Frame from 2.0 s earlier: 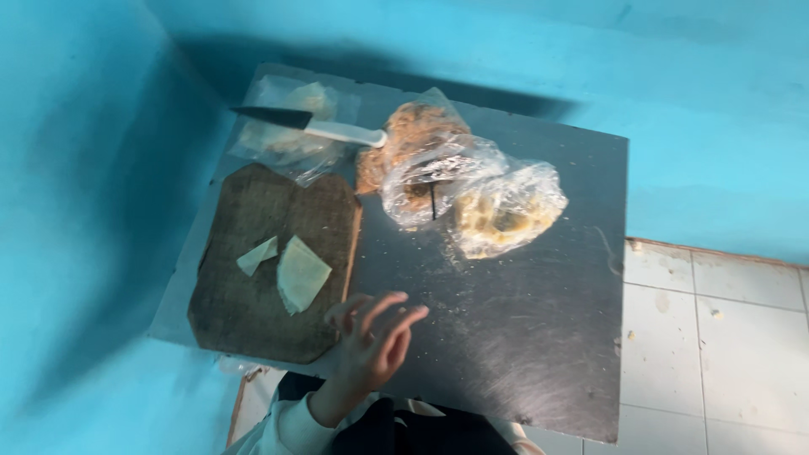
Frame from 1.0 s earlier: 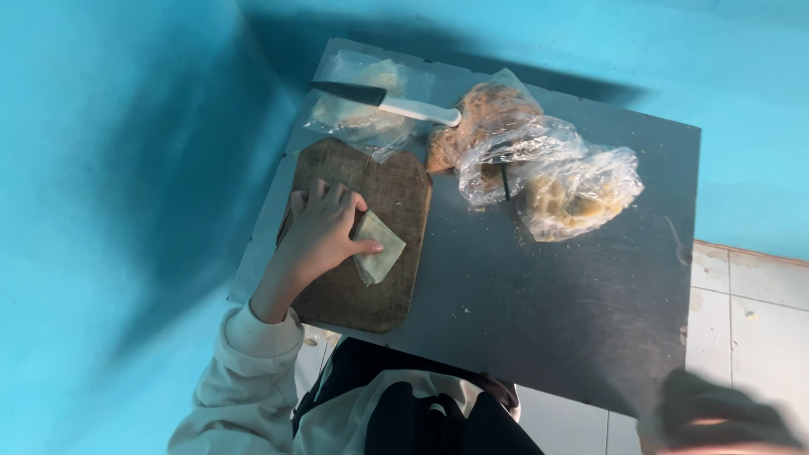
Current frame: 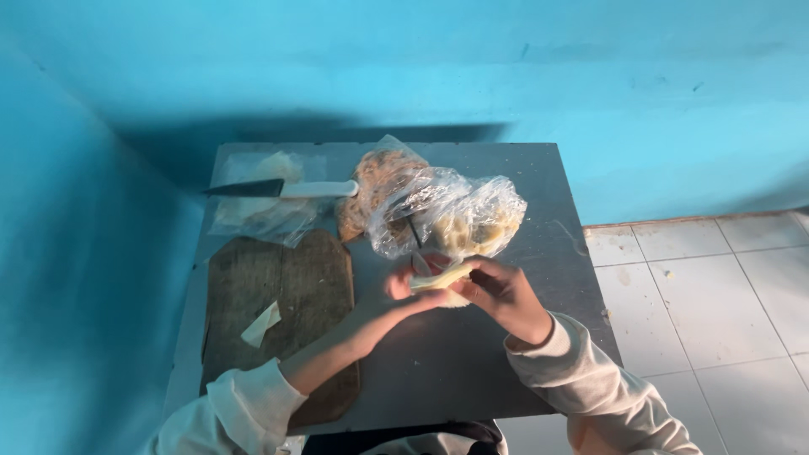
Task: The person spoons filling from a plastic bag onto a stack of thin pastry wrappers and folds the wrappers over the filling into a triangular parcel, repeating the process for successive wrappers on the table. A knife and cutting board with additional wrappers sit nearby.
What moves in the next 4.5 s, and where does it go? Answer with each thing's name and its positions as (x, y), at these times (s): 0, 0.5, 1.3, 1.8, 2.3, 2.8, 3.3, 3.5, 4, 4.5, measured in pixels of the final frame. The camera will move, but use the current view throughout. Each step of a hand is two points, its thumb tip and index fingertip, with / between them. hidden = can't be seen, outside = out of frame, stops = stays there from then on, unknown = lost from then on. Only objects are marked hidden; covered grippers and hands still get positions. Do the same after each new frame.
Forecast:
stack of triangular pastry wrappers: (442, 282) (436, 282) (436, 286) (431, 297) (441, 293) (390, 257) (390, 255) (391, 255) (407, 261) (431, 283)
single thin pastry wrapper: hidden hidden hidden hidden (478, 274) (481, 277) (436, 290) (432, 290) (429, 294) (437, 296)
left hand: (429, 289)/(434, 268) (407, 272)/(450, 274) (420, 290)/(452, 293) (433, 307)/(448, 295) (419, 297)/(442, 294) (371, 266)/(390, 244) (372, 265)/(390, 241) (372, 265)/(391, 242) (383, 266)/(408, 249) (410, 280)/(446, 279)
right hand: (461, 287)/(451, 275) (452, 285)/(457, 257) (435, 313)/(440, 292) (451, 301)/(446, 289) (502, 260)/(498, 255) (499, 262)/(494, 255) (458, 306)/(455, 290) (439, 315)/(440, 302) (431, 315)/(437, 302) (448, 310)/(438, 293)

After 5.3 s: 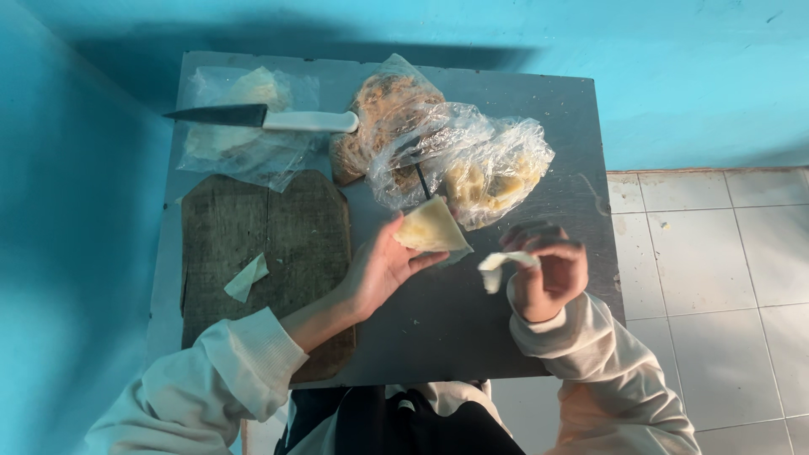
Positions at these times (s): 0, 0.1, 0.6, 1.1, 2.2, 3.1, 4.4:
stack of triangular pastry wrappers: (431, 227) (426, 222) (411, 211) (408, 209) (412, 210) (411, 210) (422, 202)
torn thin pastry wrapper: (501, 265) (497, 249) (431, 266) (433, 266) (433, 259) (433, 255) (435, 266)
left hand: (399, 213)/(440, 210) (392, 206)/(437, 203) (396, 212)/(419, 185) (394, 209)/(417, 183) (396, 207)/(420, 181) (394, 207)/(419, 181) (403, 200)/(428, 177)
right hand: (531, 263)/(537, 248) (523, 243)/(527, 231) (442, 275)/(433, 240) (451, 263)/(436, 230) (441, 245)/(443, 215) (455, 235)/(452, 218) (458, 274)/(451, 259)

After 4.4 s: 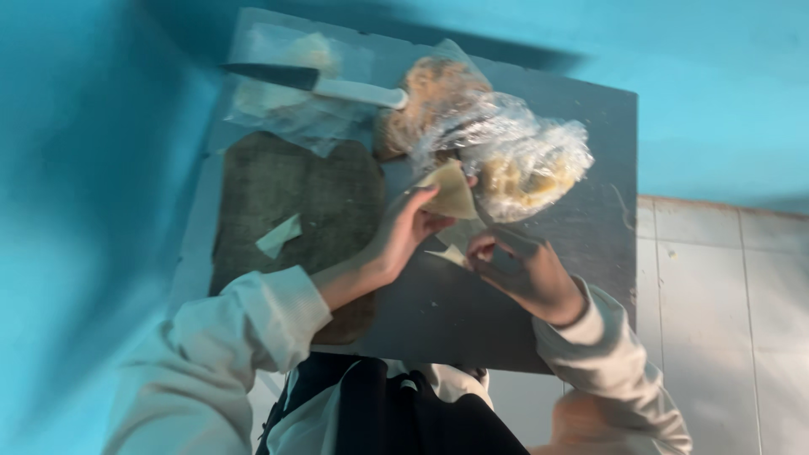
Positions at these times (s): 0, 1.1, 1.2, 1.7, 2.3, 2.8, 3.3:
stack of triangular pastry wrappers: (449, 191) (455, 210) (453, 211) (453, 225) (457, 216) (460, 237) (431, 200)
torn thin pastry wrapper: (453, 255) (277, 257) stops
single thin pastry wrapper: hidden hidden hidden hidden hidden (483, 213) (515, 192)
left hand: (432, 186)/(457, 167) (430, 202)/(460, 197) (431, 200)/(462, 200) (434, 220)/(455, 212) (445, 230)/(466, 231) (455, 239)/(464, 240) (420, 206)/(427, 205)
right hand: (474, 266)/(470, 251) (505, 204)/(505, 182) (490, 212)/(503, 186) (471, 233)/(470, 213) (463, 244)/(472, 221) (501, 222)/(495, 216) (539, 199)/(530, 195)

